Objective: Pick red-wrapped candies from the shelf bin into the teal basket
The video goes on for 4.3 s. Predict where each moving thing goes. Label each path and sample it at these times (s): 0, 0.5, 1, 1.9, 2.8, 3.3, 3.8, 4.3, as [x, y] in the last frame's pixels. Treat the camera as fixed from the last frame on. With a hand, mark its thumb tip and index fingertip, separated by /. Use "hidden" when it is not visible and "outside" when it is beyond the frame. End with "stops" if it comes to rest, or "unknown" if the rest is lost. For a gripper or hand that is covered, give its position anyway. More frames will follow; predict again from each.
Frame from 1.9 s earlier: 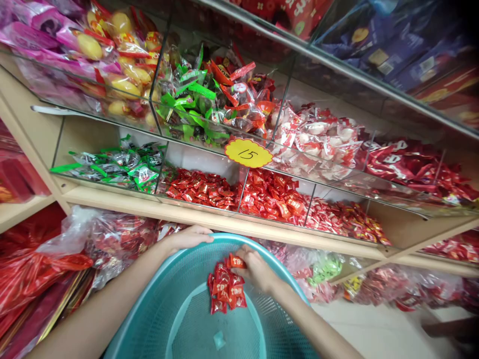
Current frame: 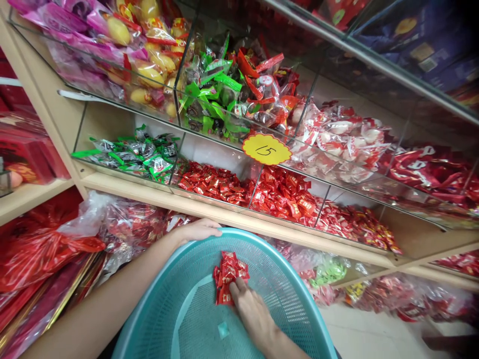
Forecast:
right hand: [237, 297]/[229, 293] [234, 288]/[233, 285] [226, 295]/[233, 288] [233, 270]/[239, 265] [234, 284]/[245, 273] [305, 205]/[302, 198] [296, 206]/[297, 199] [296, 208]/[298, 201]

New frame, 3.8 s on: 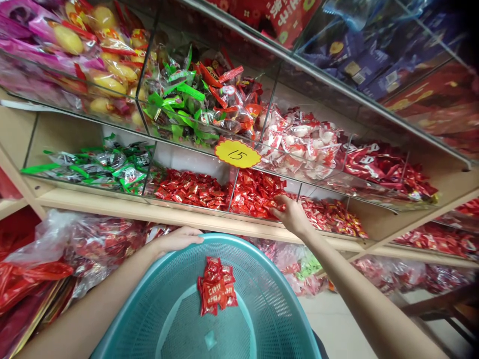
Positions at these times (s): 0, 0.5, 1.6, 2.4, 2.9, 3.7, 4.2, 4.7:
red-wrapped candy: [278, 204] [278, 206] [228, 268] stops
right hand: [273, 206]/[274, 199] [272, 209]/[274, 201] [234, 273]/[226, 269] [248, 244]/[245, 239] [265, 198]/[263, 191] [259, 198]/[257, 192] [259, 200]/[255, 190] [258, 203]/[260, 193]

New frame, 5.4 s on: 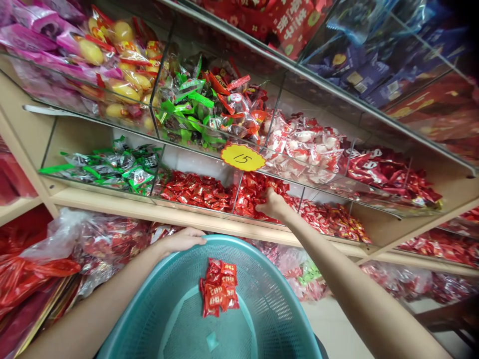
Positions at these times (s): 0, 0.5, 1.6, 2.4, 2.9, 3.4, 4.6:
teal plastic basket: [211, 311] [210, 312] [211, 316] [212, 317] [213, 321] [212, 324] [210, 327]
red-wrapped candy: hidden hidden [260, 198] [272, 195] [266, 218] [227, 319] [216, 317]
right hand: [258, 207]/[264, 196] [250, 211]/[258, 201] [253, 205]/[256, 199] [262, 197]/[268, 196] [263, 217]/[263, 211] [235, 318]/[229, 321] [233, 316]/[221, 312]

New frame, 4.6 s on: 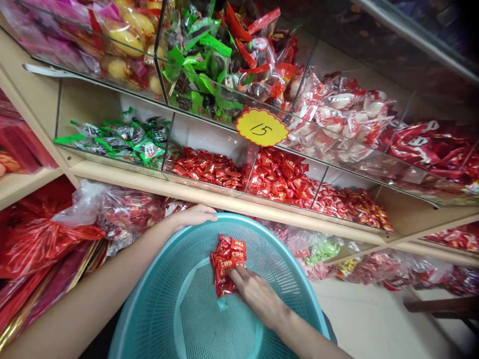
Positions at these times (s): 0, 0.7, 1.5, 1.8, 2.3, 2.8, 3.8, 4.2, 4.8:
teal plastic basket: [221, 292] [222, 288] [221, 278] [223, 274] [224, 272] [224, 265] [226, 282] [226, 284] [226, 287]
red-wrapped candy: hidden hidden hidden hidden hidden hidden [242, 241] [240, 260] [228, 279]
left hand: [220, 220]/[220, 223] [221, 220]/[221, 223] [218, 217]/[217, 223] [212, 225]/[215, 223] [208, 223]/[209, 223] [210, 224]/[210, 223] [219, 224]/[217, 223] stops
right hand: [242, 285]/[231, 281] [258, 250]/[253, 243] [272, 187]/[270, 182] [277, 188]/[277, 187] [269, 188]/[267, 188] [260, 189]/[259, 189] [242, 244]/[239, 242] [246, 265]/[241, 260] [230, 289]/[230, 277]

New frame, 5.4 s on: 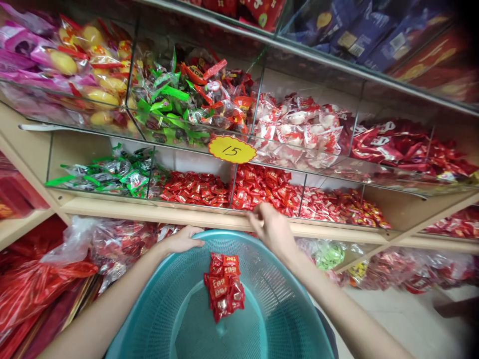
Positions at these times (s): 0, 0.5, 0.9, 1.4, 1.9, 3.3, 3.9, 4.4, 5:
red-wrapped candy: hidden hidden hidden hidden [243, 196] [231, 253] [232, 253] [229, 263] [225, 260]
right hand: [250, 214]/[253, 216] [254, 193]/[263, 194] [235, 191]/[244, 190] [241, 187]/[248, 190] [238, 206]/[244, 202] [232, 261]/[233, 252] [233, 260]/[234, 253] [232, 273]/[229, 262] [216, 296]/[215, 274]

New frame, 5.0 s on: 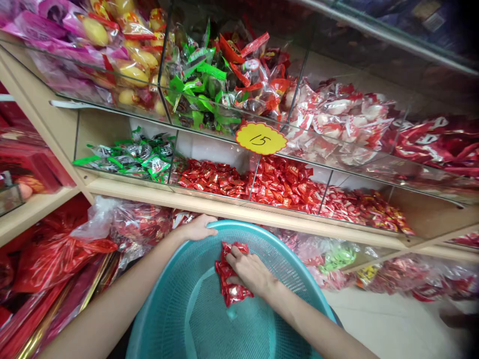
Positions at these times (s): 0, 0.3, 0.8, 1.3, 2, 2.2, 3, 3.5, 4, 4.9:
right hand: [229, 282]/[229, 262] [231, 259]/[233, 254] [223, 260]/[224, 260] [226, 258]/[225, 256] [259, 205]/[259, 209] [270, 183]/[272, 178] [259, 187]/[267, 185] [265, 187]/[269, 181] [267, 191]/[268, 183] [260, 174]/[266, 166]

